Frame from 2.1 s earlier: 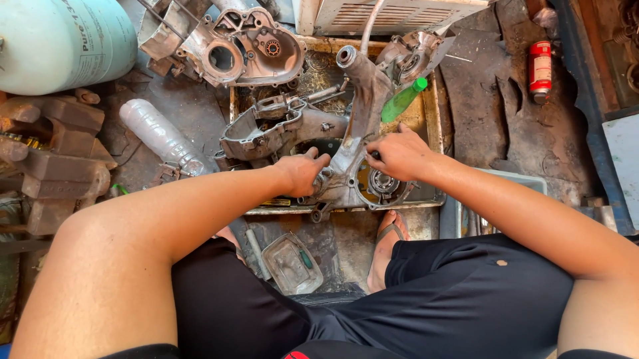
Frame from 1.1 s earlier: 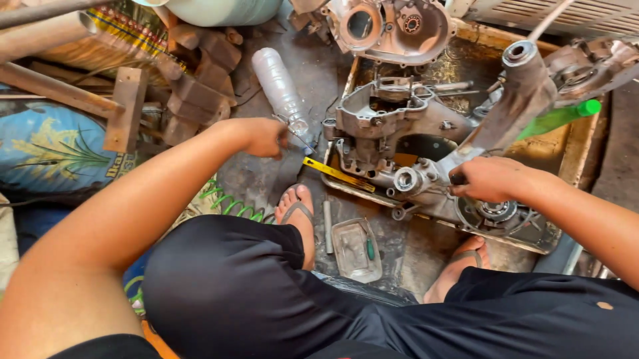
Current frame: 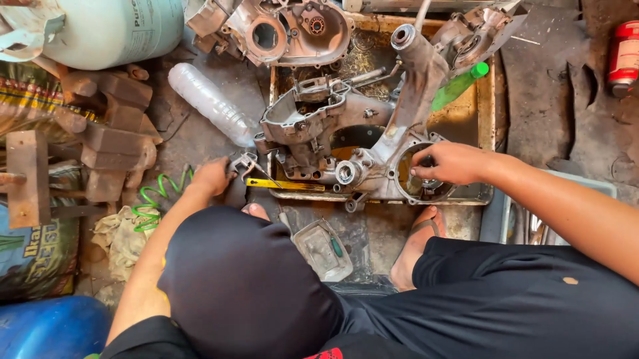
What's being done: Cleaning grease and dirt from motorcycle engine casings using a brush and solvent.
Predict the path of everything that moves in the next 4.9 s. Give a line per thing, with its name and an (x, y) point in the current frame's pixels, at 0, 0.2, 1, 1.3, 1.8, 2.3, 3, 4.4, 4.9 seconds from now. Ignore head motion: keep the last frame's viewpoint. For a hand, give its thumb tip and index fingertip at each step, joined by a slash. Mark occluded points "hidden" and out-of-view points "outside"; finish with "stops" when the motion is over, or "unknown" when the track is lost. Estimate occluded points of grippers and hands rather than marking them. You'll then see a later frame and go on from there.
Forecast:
metal air blow gun with green coiled hose: (242, 166) (242, 170) (309, 183) (301, 178) (301, 176) (304, 173) (309, 170) (305, 169) (302, 172)
small wooden-handled brush with black bristles: (424, 162) (427, 165) (412, 161) stops
left hand: (232, 173)/(228, 166) (245, 182)/(230, 175) (314, 195)/(306, 185) (296, 186)/(298, 175) (292, 182)/(297, 170) (295, 178)/(299, 165) (300, 175)/(307, 159) (294, 171)/(298, 160) (291, 177)/(296, 162)
right hand: (414, 170)/(414, 176) (414, 173)/(415, 178) (401, 173)/(406, 178) stops

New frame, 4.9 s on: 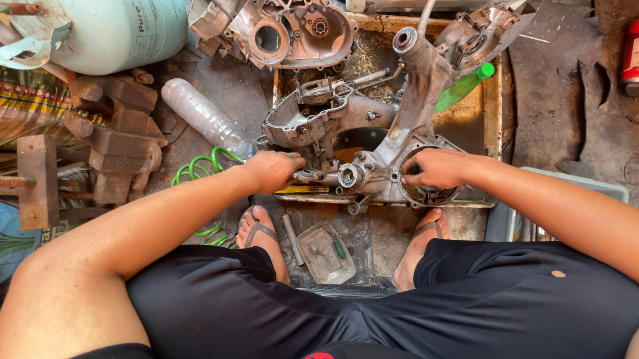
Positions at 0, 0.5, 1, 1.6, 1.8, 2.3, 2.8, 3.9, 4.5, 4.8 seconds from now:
metal air blow gun with green coiled hose: (305, 177) (302, 181) (303, 184) (307, 186) (309, 186) (312, 183) (314, 178) (312, 180) (317, 180) (319, 179)
left hand: (295, 181)/(299, 166) (293, 184)/(296, 173) (294, 188)/(298, 176) (297, 189)/(302, 179) (299, 189)/(303, 179) (304, 188)/(309, 176) (305, 181)/(310, 168) (302, 183)/(304, 170) (309, 183)/(313, 168) (309, 181)/(312, 166)

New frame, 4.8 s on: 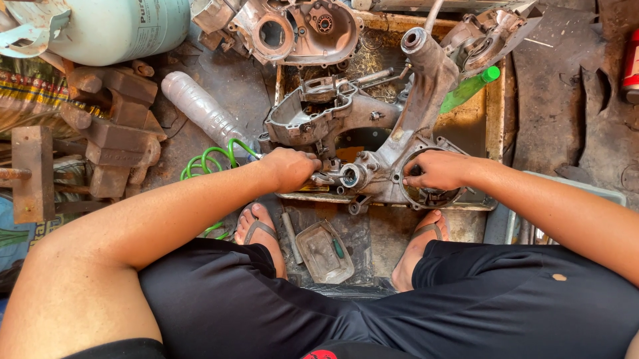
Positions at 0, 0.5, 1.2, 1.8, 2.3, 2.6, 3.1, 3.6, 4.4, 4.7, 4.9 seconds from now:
metal air blow gun with green coiled hose: (321, 178) (316, 175) (398, 166) (397, 174) (395, 176) (399, 174) (400, 172) (399, 170) (398, 170) (398, 173) (398, 177)
small wooden-handled brush with black bristles: (415, 171) (420, 160) (452, 143) (456, 164) (455, 160) (457, 156) (462, 152) stops
left hand: (311, 181)/(314, 165) (307, 180)/(309, 170) (398, 178)/(387, 167) (396, 181)/(385, 172) (394, 183)/(386, 173) (399, 183)/(389, 173) (398, 179)/(390, 168) (395, 177)/(391, 163) (396, 176)/(392, 162) (392, 179)/(389, 165) (392, 180)/(389, 166)
right hand: (406, 180)/(407, 184) (408, 170)/(410, 173) (443, 142)/(448, 146) (447, 168)/(449, 170) (443, 165)/(441, 163) (447, 159)/(449, 161) (450, 149)/(452, 151) stops

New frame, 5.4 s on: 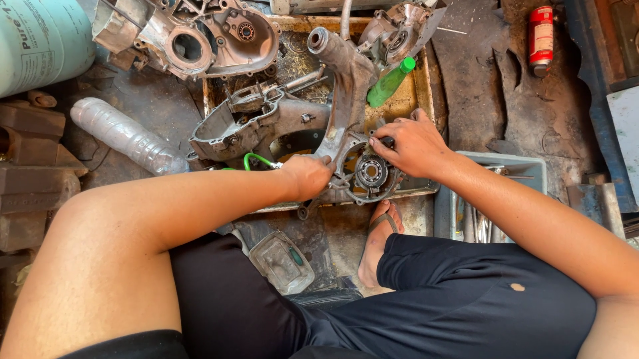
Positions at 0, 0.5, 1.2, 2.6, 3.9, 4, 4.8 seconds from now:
left hand: (325, 182)/(326, 171) (320, 183)/(330, 172) (320, 183)/(325, 168) (333, 193)/(331, 180) (327, 194)/(330, 180) (326, 196)/(328, 182) (334, 192)/(334, 177)

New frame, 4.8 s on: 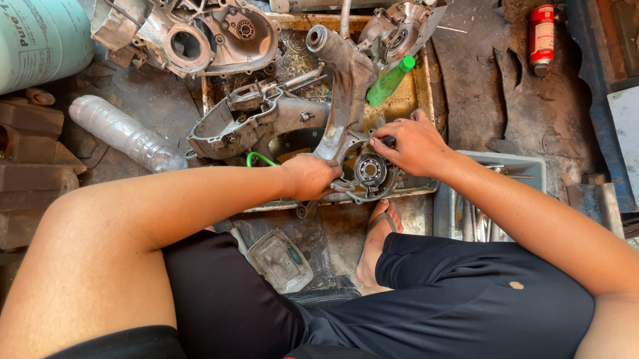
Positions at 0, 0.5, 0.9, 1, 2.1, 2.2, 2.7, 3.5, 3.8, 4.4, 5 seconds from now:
metal air blow gun with green coiled hose: (339, 185) (344, 189) (343, 188) (344, 188) (343, 188) (340, 187) (332, 187) (279, 224) (212, 232) (184, 198) hidden
small wooden-handled brush with black bristles: (387, 142) (387, 141) (388, 140) (388, 141) (389, 141) (390, 141) (391, 147) (367, 152) (350, 155) (362, 116) (347, 99)
left hand: (333, 191)/(334, 176) (336, 194)/(337, 181) (336, 193)/(337, 180) (337, 193)/(337, 181) (333, 193)/(335, 178) (331, 193)/(333, 179) (326, 193)/(327, 177) (275, 229)/(279, 215) (210, 242)/(201, 234) (175, 206)/(177, 203) (349, 136)/(339, 130)
right hand: (373, 141)/(377, 142) (373, 141)/(377, 142) (372, 140)/(376, 142) (372, 140)/(376, 142) (372, 139)/(376, 141) (374, 139)/(376, 142) (378, 154)/(382, 159) (357, 160)/(364, 162) (343, 161)/(351, 162) (348, 126)/(343, 130) (335, 88)/(333, 99)

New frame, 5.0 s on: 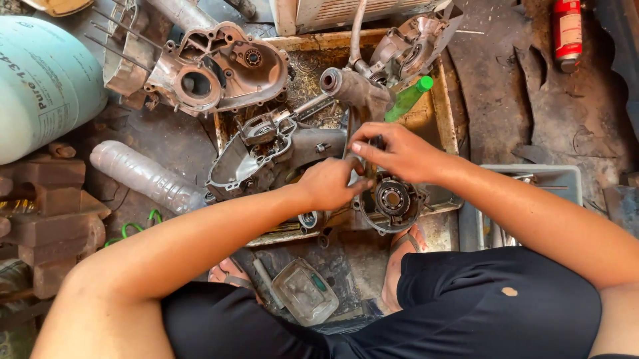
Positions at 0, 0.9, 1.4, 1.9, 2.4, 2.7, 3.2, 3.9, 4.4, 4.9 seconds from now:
small wooden-handled brush with black bristles: (365, 155) (358, 160) (340, 184) (335, 197) (337, 198) (336, 198) (337, 195) (347, 207) (342, 205) (364, 179)
green plastic bottle: (406, 100) (404, 102) (410, 145) (499, 147) (496, 166) (495, 164) (499, 179) (441, 149) (395, 124) (404, 127)
left hand: (369, 182)/(357, 174) (363, 179)/(349, 174) (352, 208)/(332, 202) (343, 224)/(329, 201) (343, 226)/(329, 199) (342, 225)/(329, 196) (341, 223)/(329, 195) (343, 227)/(334, 210) (339, 226)/(334, 212) (355, 211)/(342, 203)
right hand: (353, 146)/(351, 153) (403, 96)/(409, 86) (409, 158)/(393, 135) (429, 174)/(427, 167) (434, 189)/(433, 184) (434, 194)/(431, 179) (436, 216)/(432, 195) (429, 136)/(437, 125) (404, 125)/(403, 113) (401, 155)/(381, 144)

